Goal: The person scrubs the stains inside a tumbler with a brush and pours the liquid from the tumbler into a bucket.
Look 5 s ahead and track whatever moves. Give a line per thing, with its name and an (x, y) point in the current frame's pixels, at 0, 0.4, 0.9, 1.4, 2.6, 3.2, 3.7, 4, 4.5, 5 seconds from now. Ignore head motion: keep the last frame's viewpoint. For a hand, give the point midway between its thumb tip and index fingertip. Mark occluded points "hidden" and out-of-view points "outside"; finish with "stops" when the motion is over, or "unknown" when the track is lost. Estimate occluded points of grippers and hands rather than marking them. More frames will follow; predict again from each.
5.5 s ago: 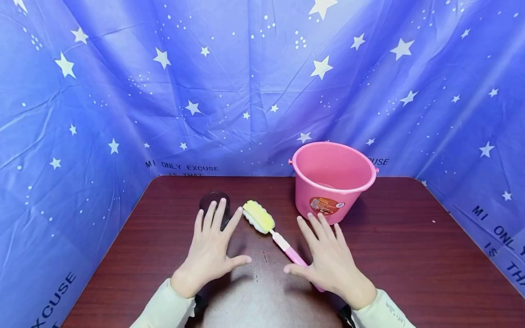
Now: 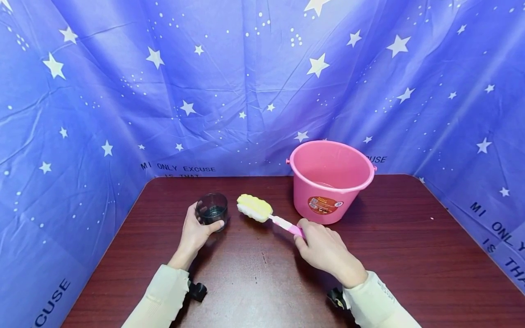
yellow sponge brush with pink handle: (282, 223) (282, 218) (281, 216) (277, 215) (269, 224) (268, 224) (269, 221) (269, 219) (269, 215) (267, 207)
right hand: (306, 238) (304, 234) (303, 231) (298, 230) (290, 235) (287, 235) (289, 232) (289, 230) (289, 224) (289, 213)

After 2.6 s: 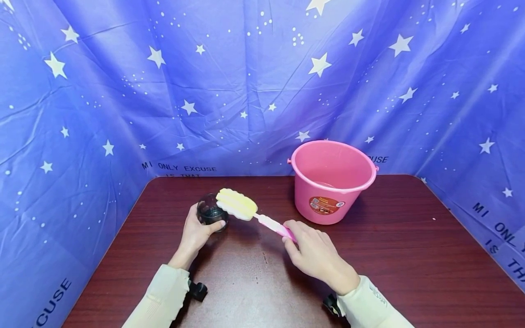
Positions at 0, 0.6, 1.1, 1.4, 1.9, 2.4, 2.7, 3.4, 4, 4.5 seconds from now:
yellow sponge brush with pink handle: (271, 224) (269, 224) (270, 221) (270, 219) (270, 215) (268, 207) (266, 204) (260, 195) (256, 189) (252, 186)
right hand: (292, 236) (288, 235) (290, 232) (290, 230) (291, 225) (291, 214) (289, 208) (281, 198) (278, 188) (271, 184)

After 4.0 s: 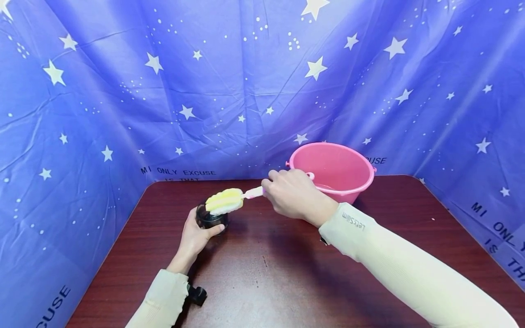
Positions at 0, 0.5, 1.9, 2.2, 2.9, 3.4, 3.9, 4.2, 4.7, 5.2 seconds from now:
yellow sponge brush with pink handle: (254, 192) (251, 190) (234, 183) (228, 186) (223, 186) (222, 188) stops
right hand: (276, 191) (270, 187) (247, 175) (239, 179) (231, 182) (229, 185) (228, 182) (227, 184) stops

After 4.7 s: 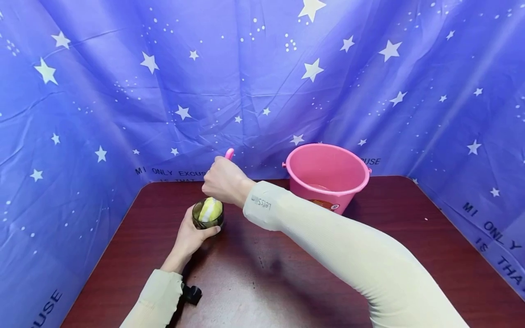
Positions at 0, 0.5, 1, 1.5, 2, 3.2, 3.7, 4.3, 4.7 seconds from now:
right hand: (222, 188) (221, 188) (221, 192) (216, 189) (215, 187) (208, 190) (210, 190) stops

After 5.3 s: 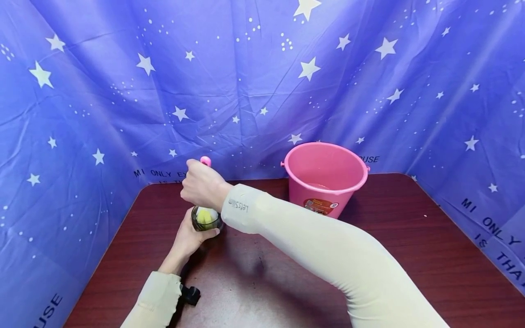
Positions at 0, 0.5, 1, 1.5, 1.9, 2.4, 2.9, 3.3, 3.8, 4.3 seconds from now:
right hand: (202, 191) (208, 190) (211, 192) (203, 191) (208, 186) (210, 186) (213, 189) (212, 194) (204, 190) (210, 184)

